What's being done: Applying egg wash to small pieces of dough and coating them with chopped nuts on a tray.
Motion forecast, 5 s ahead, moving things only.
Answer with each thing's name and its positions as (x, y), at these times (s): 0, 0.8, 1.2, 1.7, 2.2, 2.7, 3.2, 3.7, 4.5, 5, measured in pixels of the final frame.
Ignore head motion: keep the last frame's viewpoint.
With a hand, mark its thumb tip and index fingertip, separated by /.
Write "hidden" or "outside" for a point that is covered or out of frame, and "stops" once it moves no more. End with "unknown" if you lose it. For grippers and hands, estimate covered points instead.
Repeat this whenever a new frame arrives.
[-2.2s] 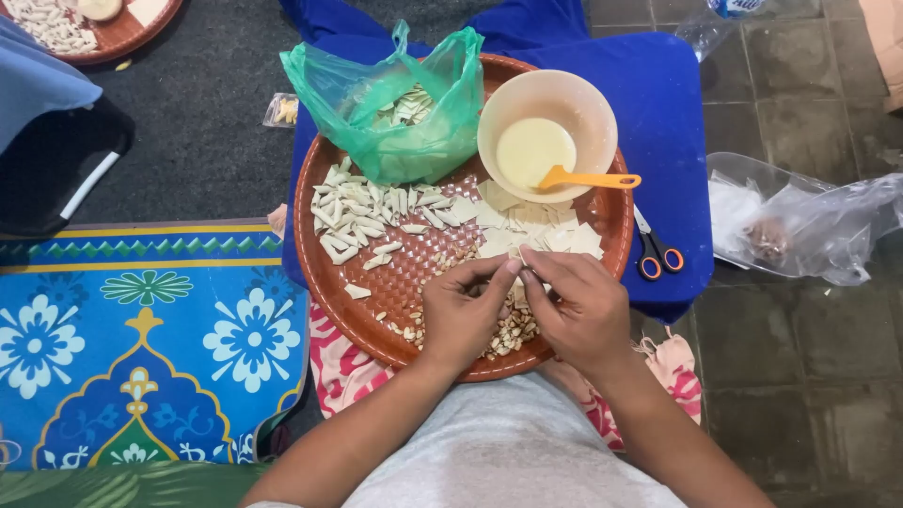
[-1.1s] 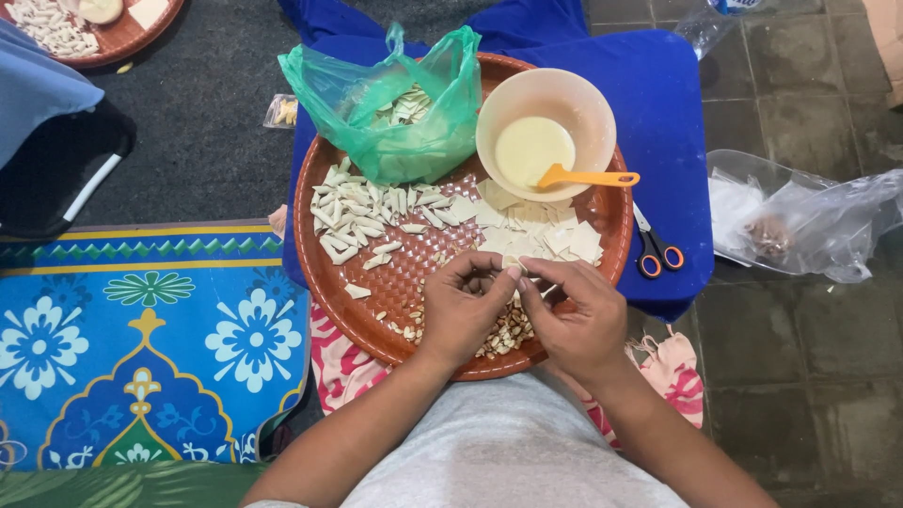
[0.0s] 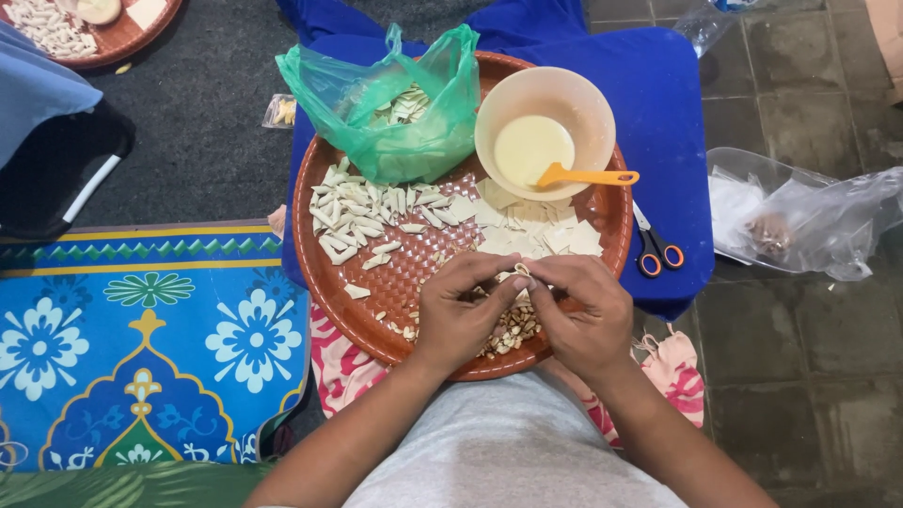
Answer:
small square of dough: (521, 271) (516, 302) (514, 320) (497, 362) (516, 292) (529, 270) (531, 272) (512, 279) hidden hidden
left hand: (519, 278)/(509, 254) (513, 294)/(516, 292) (518, 321)/(521, 310) (484, 360)/(492, 356) (508, 311)/(518, 303) (524, 280)/(531, 264) (524, 286)/(535, 263) (499, 282)/(494, 253) (347, 268)/(345, 252) (354, 268)/(349, 251)
right hand: (528, 278)/(527, 265) (552, 275)/(540, 267) (561, 272)/(548, 269) (590, 265)/(576, 264) (535, 309)/(526, 286) (537, 287)/(534, 264) (546, 280)/(548, 266) (518, 295)/(525, 271) (558, 281)/(557, 274) (573, 278)/(571, 272)

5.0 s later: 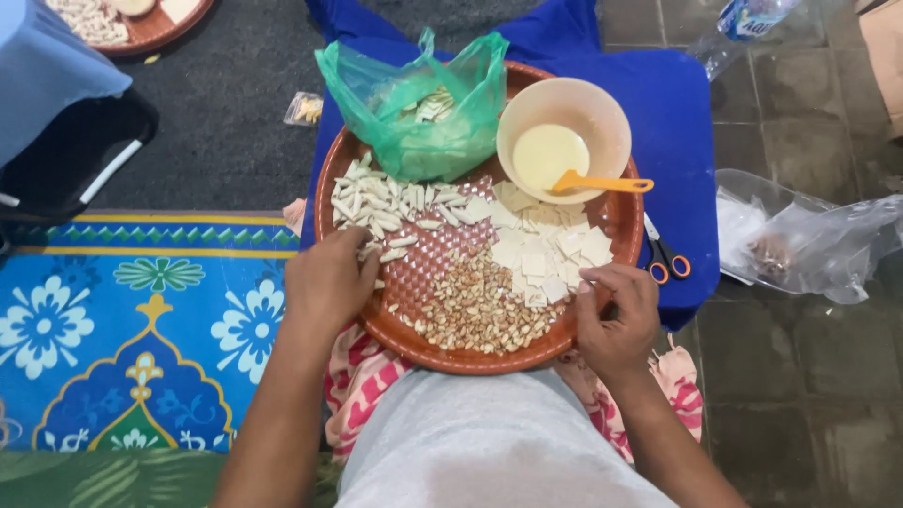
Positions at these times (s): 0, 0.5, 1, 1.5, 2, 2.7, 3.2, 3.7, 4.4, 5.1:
small square of dough: hidden hidden hidden hidden hidden hidden (438, 100) (433, 91) (525, 264) (520, 302)
left hand: (368, 261)/(364, 245) (433, 253)/(416, 256) (431, 113)/(438, 104) (437, 126)/(439, 105) (435, 110)/(434, 108) (436, 111)/(429, 110) (417, 99)/(413, 82) (413, 92)/(401, 77) (504, 271)/(493, 251) (509, 312)/(510, 301)
right hand: (584, 281)/(583, 275) (636, 270)/(641, 262) (563, 334)/(585, 312) (566, 321)/(582, 302) (568, 322)/(579, 308) (567, 329)/(572, 324) (566, 334)/(571, 334) (571, 345)/(574, 354) (529, 299)/(546, 243) (531, 316)/(529, 293)

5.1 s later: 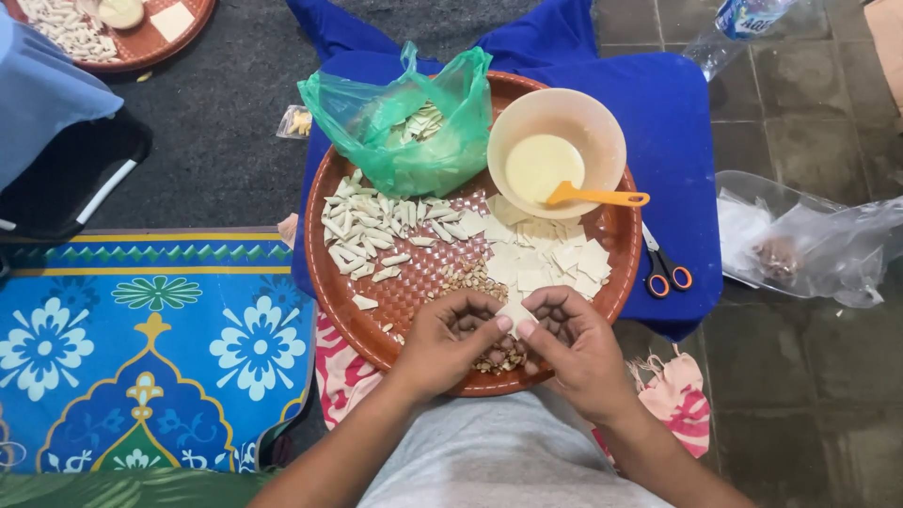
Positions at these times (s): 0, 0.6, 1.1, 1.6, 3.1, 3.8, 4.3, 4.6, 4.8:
small square of dough: (515, 316) (519, 303) (523, 307) (453, 261) (456, 263) (481, 280) stops
left hand: (504, 327)/(504, 315) (508, 323)/(504, 306) (508, 308)/(517, 295) (437, 265)/(446, 256) (439, 277)/(446, 256) (470, 292)/(477, 268) (469, 288)/(478, 261) (466, 291)/(479, 261) (466, 296)/(475, 260)
right hand: (526, 330)/(524, 307) (526, 314)/(533, 293) (532, 300)/(532, 281) (583, 253)/(605, 248) (485, 298)/(481, 289) (495, 301)/(496, 291) (490, 302)/(491, 287) (496, 304)/(494, 276) (496, 306)/(492, 277)

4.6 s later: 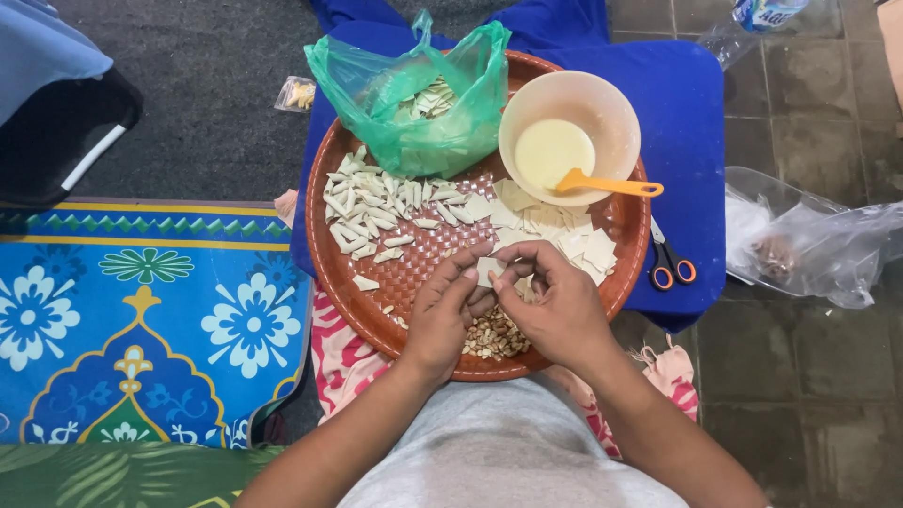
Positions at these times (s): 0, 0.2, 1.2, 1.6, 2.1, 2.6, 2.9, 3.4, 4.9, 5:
small square of dough: (488, 270) (487, 268) (494, 279) (503, 295) (508, 301) (510, 306) (521, 312) (513, 314) (492, 267) (491, 264)
left hand: (472, 274)/(486, 244) (471, 280)/(482, 243) (495, 296)/(499, 258) (507, 305)/(495, 260) (513, 311)/(492, 256) (514, 313)/(484, 247) (515, 317)/(486, 249) (517, 323)/(488, 248) (482, 284)/(489, 252) (481, 281)/(488, 249)
right hand: (504, 289)/(502, 261) (503, 291)/(501, 261) (506, 284)/(502, 275) (520, 288)/(517, 286) (522, 305)/(514, 295) (523, 306)/(521, 306) (528, 292)/(517, 293) (522, 311)/(517, 306) (502, 272)/(503, 268) (500, 274)/(501, 269)

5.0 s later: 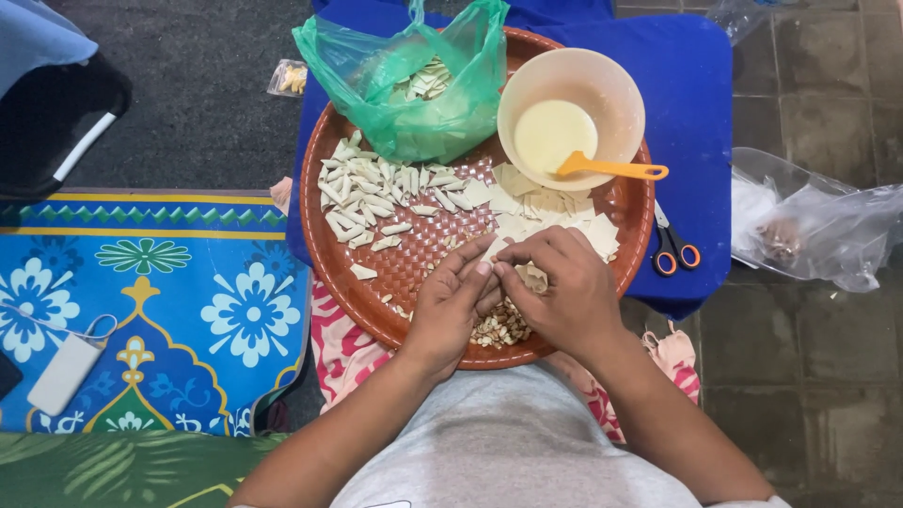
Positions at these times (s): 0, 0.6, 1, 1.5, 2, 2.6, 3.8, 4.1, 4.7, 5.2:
orange pastry brush: (608, 168) (608, 168) (608, 168) (608, 168) (608, 168) (608, 168) (603, 153) (598, 146) (630, 143) (634, 139)
small square of dough: (492, 253) (492, 243) (488, 239) (498, 239) (498, 236) (496, 241) (479, 182) (502, 136) (517, 119) (529, 129)
left hand: (482, 270)/(489, 237) (468, 255)/(481, 231) (480, 255)/(483, 234) (492, 260)/(490, 242) (491, 256)/(488, 242) (488, 258)/(485, 247) (469, 189)/(468, 181) (491, 144)/(488, 137) (511, 128)/(504, 115) (529, 132)/(524, 116)
right hand: (501, 263)/(503, 258) (495, 257)/(495, 245) (493, 248)/(494, 242) (503, 245)/(505, 238) (505, 250)/(505, 241) (502, 258)/(504, 249) (607, 143)/(620, 126) (608, 137)/(596, 153) (638, 155)/(627, 136) (649, 154)/(637, 134)

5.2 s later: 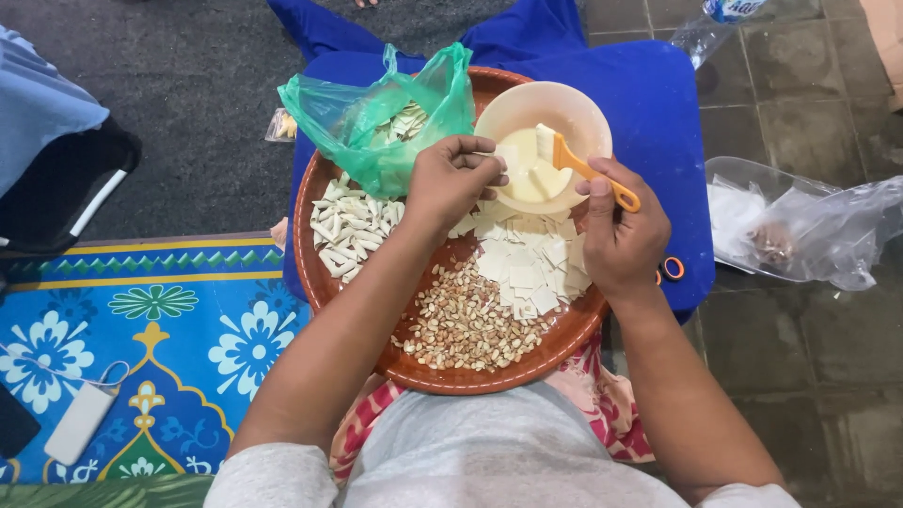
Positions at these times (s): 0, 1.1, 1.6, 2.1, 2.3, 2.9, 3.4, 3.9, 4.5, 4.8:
orange pastry brush: (581, 167) (605, 172) (602, 179) (601, 177) (593, 181) (599, 174) (591, 184) (597, 183) (605, 171) (593, 188)
small square of dough: (498, 162) (517, 169) (525, 168) (531, 171) (529, 169) (532, 170) (531, 174) (533, 172) (534, 171) (526, 173)
left hand: (497, 165)/(493, 151) (519, 169)/(502, 140) (508, 173)/(516, 160) (518, 173)/(520, 164) (515, 171)/(518, 156) (515, 175)/(519, 145) (516, 172)/(517, 140) (518, 165)/(518, 132) (526, 162)/(525, 130) (524, 154)/(524, 122)
right hand: (602, 178)/(591, 161) (634, 185)/(617, 162) (623, 185)/(602, 175) (619, 183)/(604, 172) (613, 187)/(598, 178) (618, 178)/(600, 170) (603, 187)/(591, 180) (612, 185)/(597, 177) (625, 175)/(606, 164) (611, 192)/(594, 182)

